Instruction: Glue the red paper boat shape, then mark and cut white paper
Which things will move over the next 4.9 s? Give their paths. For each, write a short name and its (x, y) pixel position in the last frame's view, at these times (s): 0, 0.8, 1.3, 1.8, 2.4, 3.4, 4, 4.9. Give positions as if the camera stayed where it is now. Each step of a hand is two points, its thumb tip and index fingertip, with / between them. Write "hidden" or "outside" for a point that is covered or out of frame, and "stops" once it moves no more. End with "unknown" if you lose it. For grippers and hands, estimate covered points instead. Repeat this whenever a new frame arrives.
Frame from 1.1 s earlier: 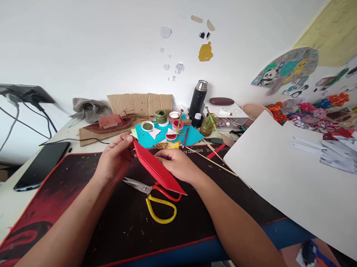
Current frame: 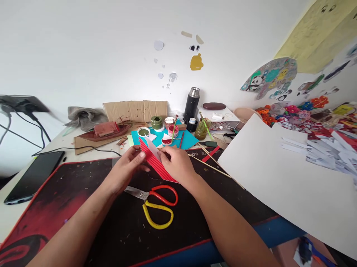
red and white paper boat: (156, 161) (153, 157) (151, 156) (151, 154) (149, 153) (146, 151) (148, 152) (155, 166)
left hand: (148, 151)/(150, 147) (152, 153)/(150, 148) (156, 156)/(151, 145) (153, 155)/(150, 143) (151, 155)/(147, 142) (148, 151)/(145, 141) (147, 152)/(146, 142) (156, 164)/(154, 145)
right hand: (159, 153)/(155, 154) (156, 156)/(156, 157) (154, 156)/(154, 155) (156, 155)/(156, 156) (153, 157)/(153, 157) (152, 159)/(152, 152) (156, 156)/(151, 157) (159, 150)/(158, 148)

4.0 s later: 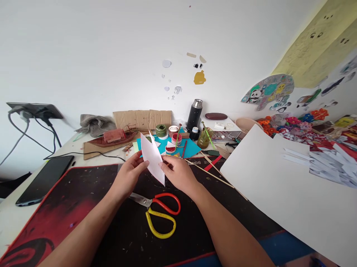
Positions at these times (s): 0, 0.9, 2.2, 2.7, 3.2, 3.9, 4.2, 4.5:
red and white paper boat: (153, 159) (159, 173) (155, 178) stops
left hand: (152, 159)/(151, 149) (160, 171)/(158, 152) (154, 160)/(154, 153) (155, 160)/(154, 154) (152, 162)/(153, 154) (150, 163)/(149, 156) stops
right hand: (160, 164)/(155, 164) (164, 157)/(162, 156) (158, 163)/(155, 161) (158, 163)/(155, 161) (154, 165)/(155, 162) stops

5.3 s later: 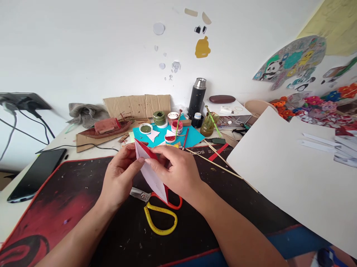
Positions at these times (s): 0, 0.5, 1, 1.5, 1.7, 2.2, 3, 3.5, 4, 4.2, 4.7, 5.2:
red and white paper boat: (151, 171) (150, 172) (150, 172) (149, 172) (150, 173) (151, 169) (121, 146) (130, 156) (128, 162) (127, 164) (131, 164) (141, 162)
yellow hot glue gun: hidden hidden hidden hidden hidden hidden (166, 152) (171, 151) (170, 152) (170, 150) (177, 137) (176, 139)
left hand: (144, 156)/(143, 147) (144, 156)/(142, 147) (143, 156)/(143, 147) (144, 156)/(141, 147) (144, 156)/(143, 147) (149, 154)/(147, 143) (106, 130)/(110, 132) (116, 137)/(125, 132) (110, 139)/(125, 133) (110, 141)/(125, 133) (121, 142)/(131, 136) (135, 145)/(137, 140)
right hand: (145, 158)/(148, 152) (143, 161)/(149, 152) (144, 161)/(149, 150) (144, 161)/(150, 151) (145, 161)/(149, 151) (150, 155)/(152, 151) (167, 149)/(169, 151) (168, 159)/(176, 158) (166, 154)/(175, 159) (165, 150)/(176, 153) (173, 145)/(174, 151) (165, 147)/(168, 149)

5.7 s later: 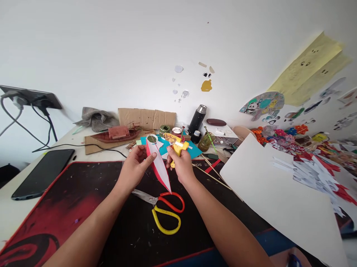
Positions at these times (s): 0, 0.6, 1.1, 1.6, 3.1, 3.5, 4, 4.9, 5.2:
red and white paper boat: (158, 165) (163, 168) (165, 170) (165, 172) (165, 173) (165, 173) (166, 179) (163, 171) (168, 175)
left hand: (160, 154)/(153, 149) (165, 158)/(156, 153) (167, 160)/(161, 153) (167, 159)/(163, 154) (167, 160)/(163, 154) (168, 158)/(165, 154) (169, 160)/(168, 158) (168, 160)/(164, 152) (163, 157)/(167, 158)
right hand: (167, 146)/(169, 155) (166, 153)/(169, 160) (164, 155)/(170, 164) (166, 155)/(172, 166) (167, 154)/(174, 166) (168, 154)/(174, 166) (168, 152)/(174, 164) (167, 155)/(166, 154) (168, 156)/(167, 155)

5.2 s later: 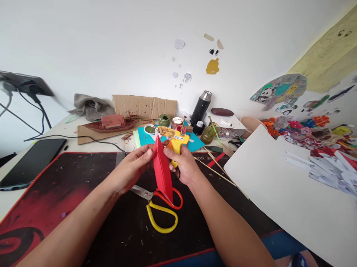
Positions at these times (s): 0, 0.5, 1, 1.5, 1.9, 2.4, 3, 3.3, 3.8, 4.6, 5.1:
red and white paper boat: (162, 170) (164, 174) (163, 178) (161, 180) (163, 181) (163, 180) (163, 180) (163, 180) (163, 179) (163, 173) (150, 161)
yellow hot glue gun: (176, 138) (176, 137) (176, 137) (174, 139) (174, 138) (174, 138) (175, 138) (174, 138) (175, 138) (180, 135) (187, 132)
left hand: (156, 149)/(162, 150) (158, 150)/(157, 153) (155, 148)/(156, 150) (156, 150)/(156, 151) (156, 151)/(156, 152) (156, 151)/(156, 152) (156, 150)/(154, 153) (156, 150)/(154, 153) (156, 149)/(156, 153) (160, 157)/(160, 147) (148, 146)/(149, 143)
right hand: (163, 148)/(163, 147) (168, 145)/(165, 145) (167, 147)/(168, 148) (165, 150)/(165, 148) (165, 151)/(165, 151) (165, 151)/(164, 151) (165, 150)/(164, 148) (165, 150)/(164, 148) (165, 148)/(166, 148) (166, 144)/(167, 146) (182, 133)/(173, 141)

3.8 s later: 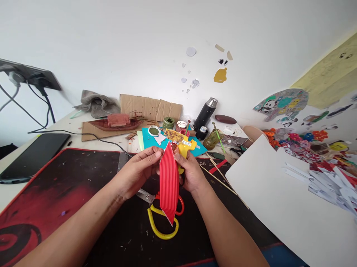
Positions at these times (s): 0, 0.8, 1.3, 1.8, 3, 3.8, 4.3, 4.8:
red and white paper boat: (169, 183) (168, 177) (156, 164) (141, 152) (147, 157) stops
yellow hot glue gun: (182, 142) (187, 140) (193, 138) (184, 147) (186, 156) (184, 164) stops
left hand: (164, 153)/(162, 156) (167, 161)/(166, 150) (156, 148)/(155, 145) (141, 135)/(139, 140) (146, 144)/(148, 149) (147, 146)/(150, 149) stops
right hand: (173, 152)/(172, 152) (174, 148)/(173, 150) (189, 139)/(179, 146) (181, 149)/(174, 159) (180, 157)/(171, 171) (176, 166)/(172, 181) (176, 168)/(174, 182) (176, 167)/(172, 184)

